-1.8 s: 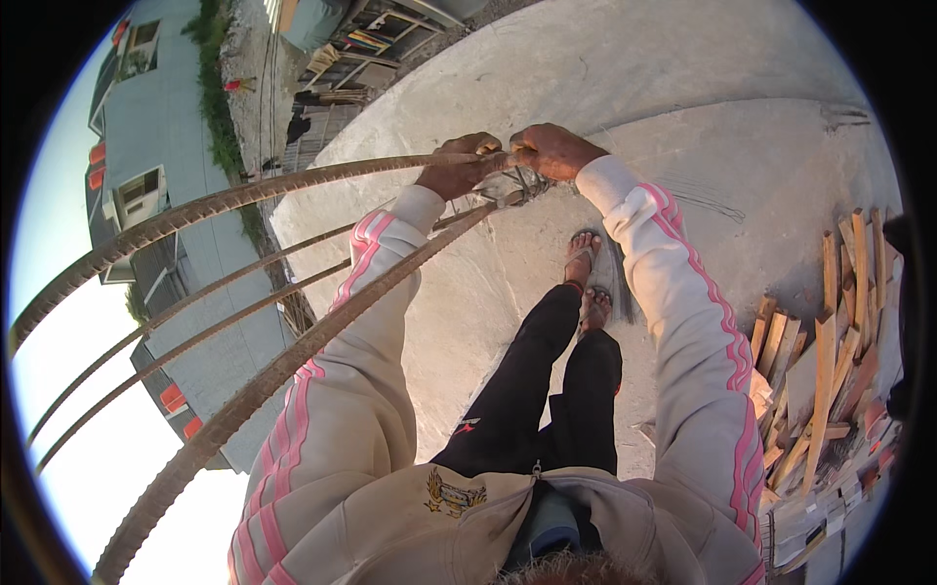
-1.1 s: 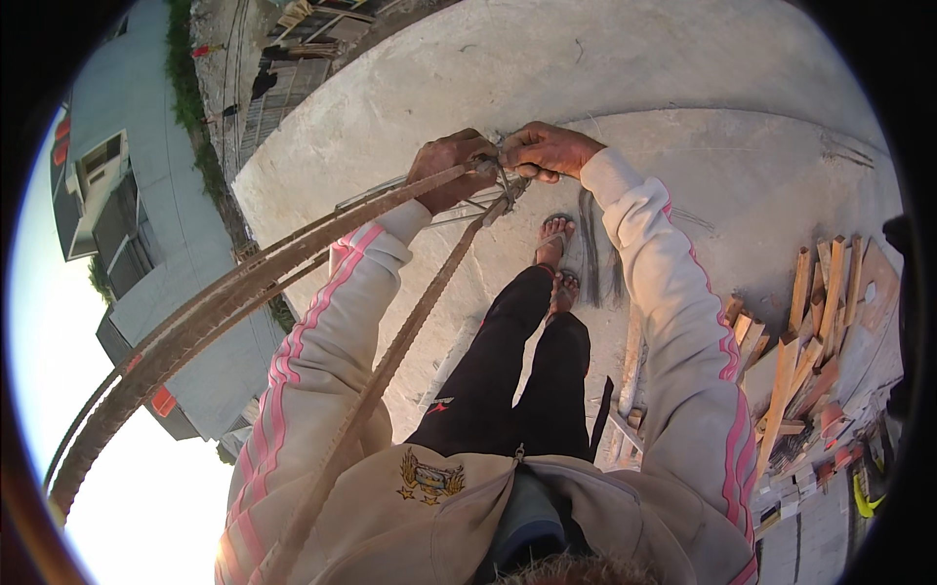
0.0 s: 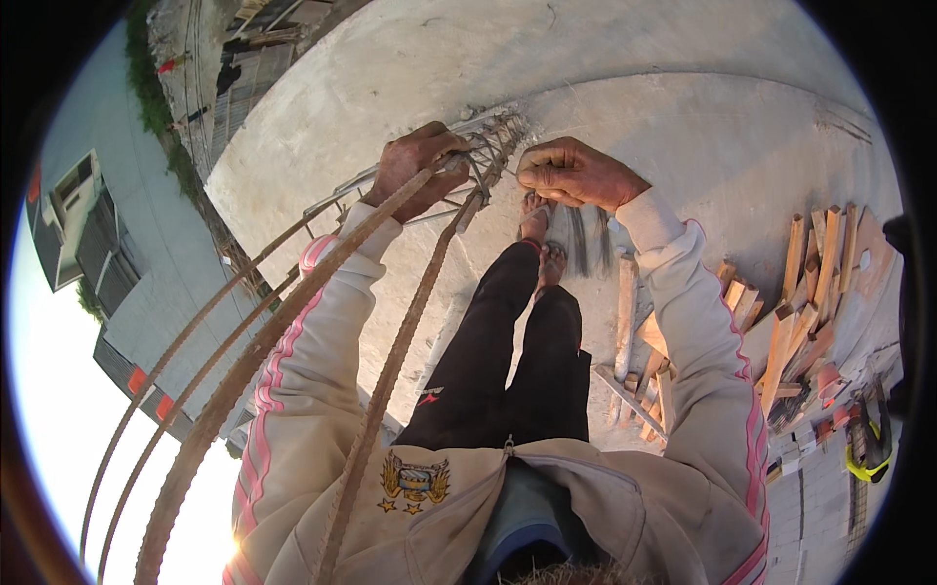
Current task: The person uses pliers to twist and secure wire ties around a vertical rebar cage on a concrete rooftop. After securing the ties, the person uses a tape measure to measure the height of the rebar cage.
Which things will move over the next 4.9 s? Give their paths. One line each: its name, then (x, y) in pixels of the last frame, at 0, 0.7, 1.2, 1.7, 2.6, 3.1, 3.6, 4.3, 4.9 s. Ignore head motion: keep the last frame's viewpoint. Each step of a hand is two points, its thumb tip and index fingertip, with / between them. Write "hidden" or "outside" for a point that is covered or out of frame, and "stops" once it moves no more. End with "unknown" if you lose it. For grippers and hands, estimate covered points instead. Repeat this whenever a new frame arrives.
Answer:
steel pincer pliers with orange-marked handles: hidden (631, 201) (637, 195) (756, 139) (527, 128) (534, 136) (541, 159) (535, 127) (543, 134)
length of thin tie wire: (505, 168) hidden hidden hidden (483, 150) (483, 156) (486, 156) (481, 151) (530, 81)
left hand: (462, 169)/(462, 149) (444, 165)/(443, 151) (458, 166)/(462, 142) (468, 163)/(467, 142) (473, 171)/(460, 136) (471, 176)/(465, 134) stops
right hand: (522, 179)/(531, 195) (632, 215)/(650, 212) (631, 209)/(639, 207) (745, 178)/(743, 172) (578, 118)/(526, 106) (582, 136)/(571, 119) (577, 189)/(578, 168) (600, 121)/(579, 92) (595, 147)/(578, 116)

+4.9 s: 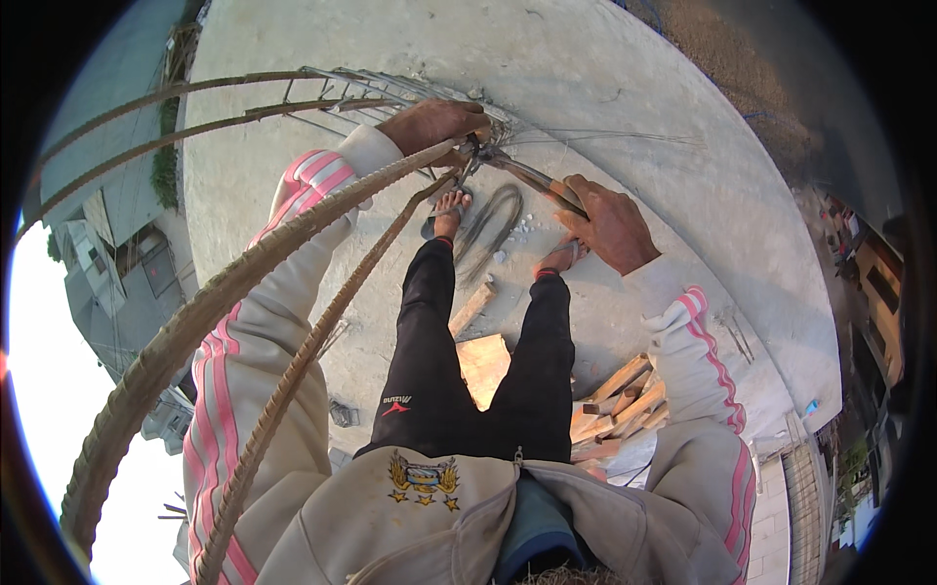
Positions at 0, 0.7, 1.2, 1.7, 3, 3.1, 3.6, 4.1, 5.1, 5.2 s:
steel pincer pliers with orange-marked handles: (533, 177) (532, 178) (533, 166) (534, 168) (580, 154) (584, 151) (599, 150) (586, 181) (581, 205) (591, 195)
length of thin tie wire: (564, 139) (502, 227) (499, 241) (520, 256) hidden hidden hidden (548, 187) (543, 184) (538, 212)
left hand: (457, 157)/(482, 131) (460, 158)/(481, 130) (459, 159)/(484, 132) (458, 159)/(480, 132) (558, 159)/(560, 133) (570, 159)/(571, 127) (583, 161)/(585, 127) (587, 232)/(564, 192) (539, 176)/(548, 188) (524, 173)/(534, 179)
right hand: (559, 217)/(568, 188) (557, 219)/(566, 203) (572, 198)/(574, 173) (566, 211)/(587, 208) (599, 150)/(599, 130) (598, 147)/(600, 136) (604, 174)/(607, 151) (591, 211)/(616, 222) (585, 242)/(578, 231) (599, 227)/(596, 214)

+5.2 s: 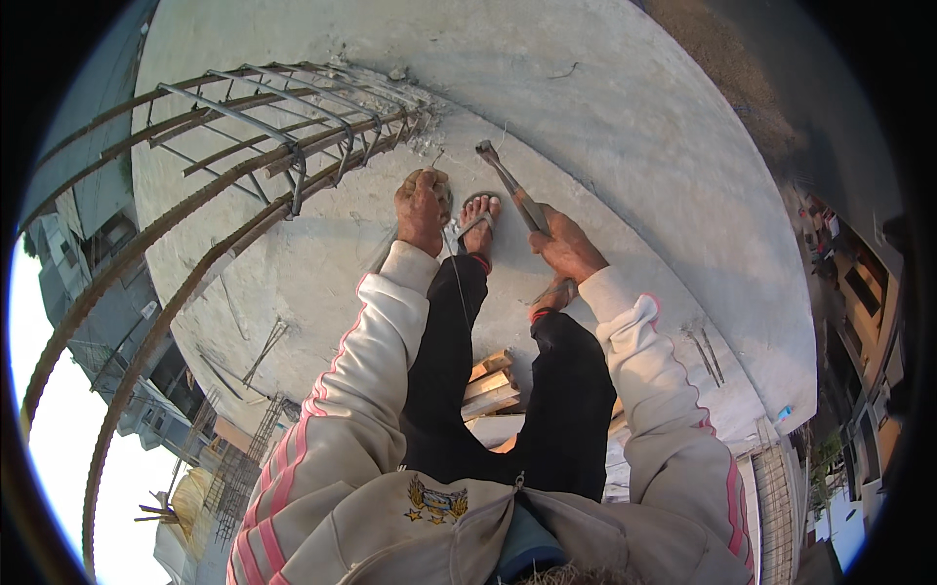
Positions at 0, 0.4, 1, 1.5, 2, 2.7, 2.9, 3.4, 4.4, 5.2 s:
steel pincer pliers with orange-marked handles: (520, 196) (545, 126) (534, 152) stops
length of thin tie wire: (448, 219) (478, 155) (472, 100) (447, 90) (429, 92) (435, 91) (429, 81) (430, 46) (422, 90) (433, 95)
left hand: (430, 170)/(445, 177) (467, 127)/(475, 127) (440, 139)/(448, 137) (433, 135)/(429, 127) (443, 117)/(419, 108) (444, 117)/(424, 109) (443, 116)/(422, 107) (412, 120)/(427, 108) (428, 110)/(434, 107) (434, 106)/(439, 105)
right hand: (532, 235)/(531, 217) (550, 145)/(555, 127) (480, 110)/(482, 105) (456, 100)/(456, 95) (439, 102)/(430, 91) (437, 93)/(431, 86) (432, 82)/(423, 79) (425, 77)/(420, 78) (429, 92)/(423, 87) (442, 100)/(440, 93)

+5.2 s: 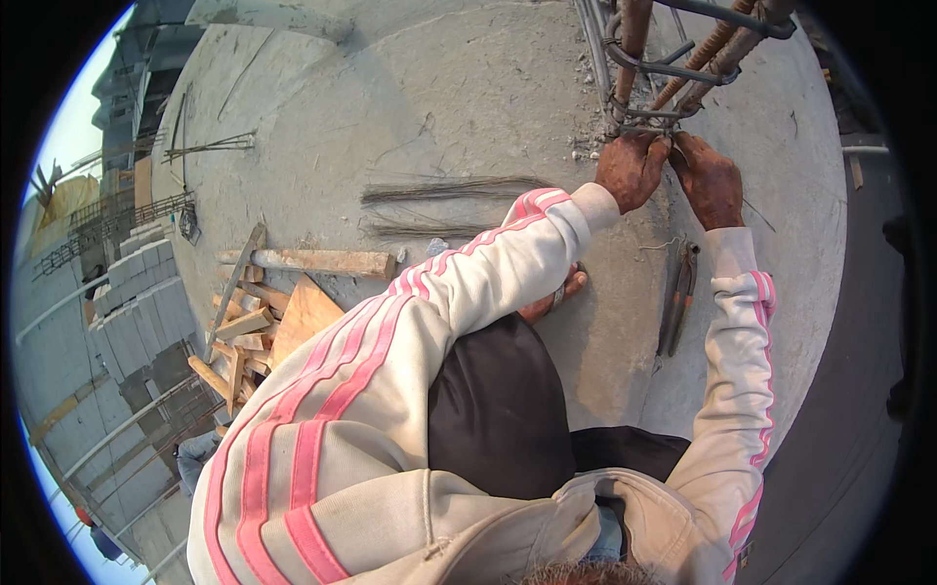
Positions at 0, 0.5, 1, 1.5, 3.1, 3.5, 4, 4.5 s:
steel pincer pliers with orange-marked handles: (678, 297) (678, 297) (678, 297) (678, 297) (706, 177) (702, 202) (700, 216) (693, 194)
length of thin tie wire: (672, 136) (671, 138) (669, 166) (662, 170) (672, 183) (672, 150) (712, 167) (713, 176)
left hand: (665, 145)/(658, 148) (655, 141)/(652, 135) (653, 135)/(642, 125) (649, 133)/(638, 119) (654, 147)/(634, 115) (655, 143)/(640, 114) (655, 138)/(648, 113) (656, 136)/(650, 109)
right hand: (672, 150)/(678, 144) (672, 142)/(677, 139) (667, 172)/(669, 172) (666, 181)/(658, 197) (722, 195)/(720, 169) (690, 216)/(702, 209) (686, 246)/(687, 225) (693, 231)/(704, 231)

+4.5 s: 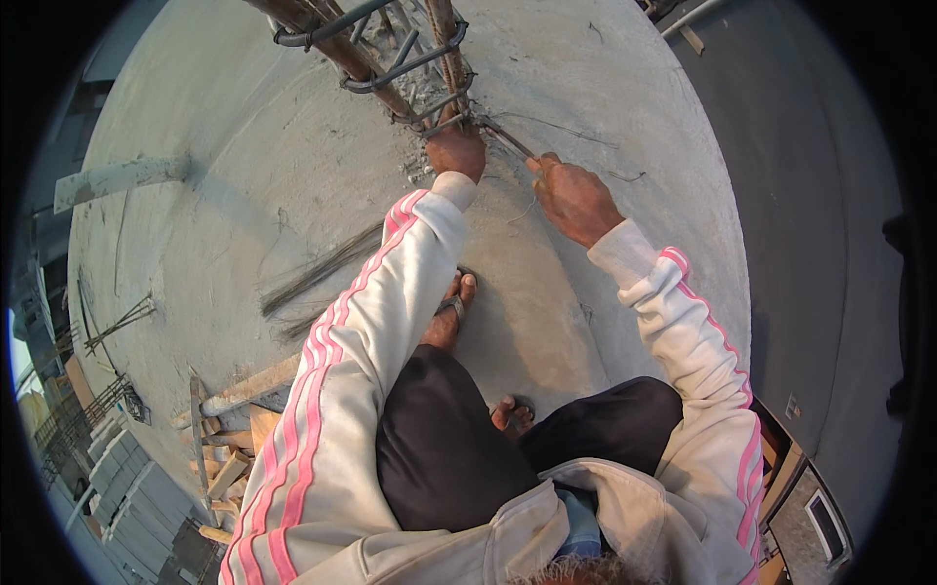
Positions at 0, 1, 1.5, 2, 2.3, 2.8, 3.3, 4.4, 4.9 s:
steel pincer pliers with orange-marked handles: (523, 151) (530, 150) (529, 160) (535, 151) (530, 135) (516, 166) (525, 167) (507, 180) (528, 176)
length of thin tie wire: (534, 124) (506, 168) (482, 133) (487, 126) (488, 134) (533, 110) (483, 125) hidden hidden
left hand: (472, 121)/(456, 101) (461, 123)/(458, 111) (457, 117)/(462, 115) (461, 120)/(459, 109) (461, 120)/(459, 111) (482, 127)/(489, 136) (504, 119)/(511, 130) (502, 124)/(495, 152) (499, 119)/(507, 142)
right hand: (541, 182)/(554, 175) (555, 192)/(555, 159) (546, 194)/(534, 173) (557, 184)/(543, 153) (558, 164)/(551, 138) (517, 203)/(527, 199) (534, 212)/(543, 199) (489, 225)/(511, 230) (520, 211)/(543, 206)

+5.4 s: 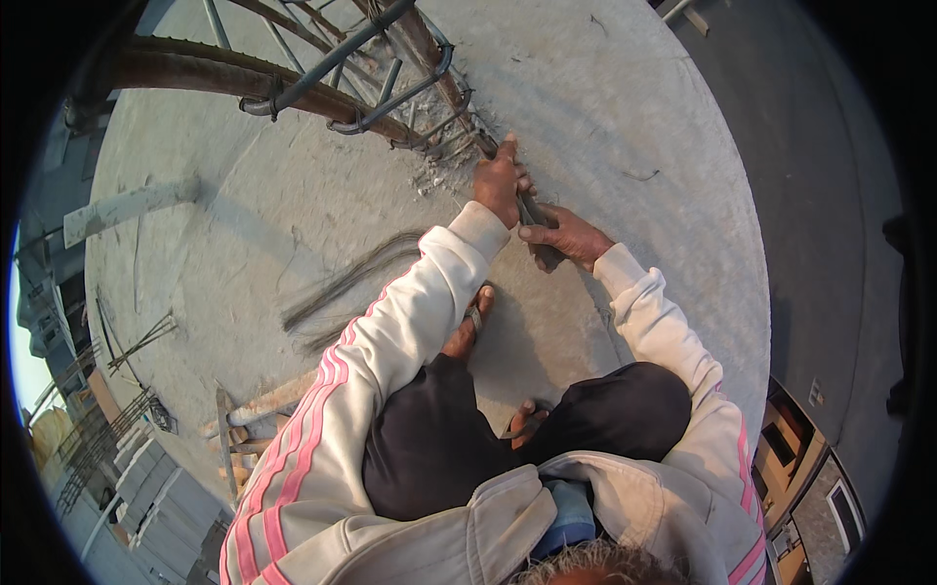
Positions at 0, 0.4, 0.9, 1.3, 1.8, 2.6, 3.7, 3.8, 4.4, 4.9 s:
steel pincer pliers with orange-marked handles: (524, 202) (556, 200) (581, 214) (587, 201) (560, 220) stops
length of thin tie wire: hidden (531, 149) (534, 182) (526, 159) (559, 114) (476, 91) (475, 97) (474, 99) (493, 111) (480, 100)
left hand: (510, 135)/(516, 158) (523, 159)/(534, 170) (540, 176)/(537, 179) (531, 166)/(532, 175) (499, 138)/(506, 136) (403, 111)/(441, 87) (465, 111)/(454, 93) (460, 110)/(454, 93) (459, 104)/(465, 90) (463, 106)/(462, 90)
right hand: (520, 226)/(525, 231) (566, 227)/(536, 236) (580, 224)/(561, 217) (605, 189)/(611, 191) (580, 137)/(578, 146) (479, 93)/(479, 89) (471, 111)/(474, 115) (481, 112)/(480, 112) (520, 130)/(509, 138) (514, 90)/(509, 95)

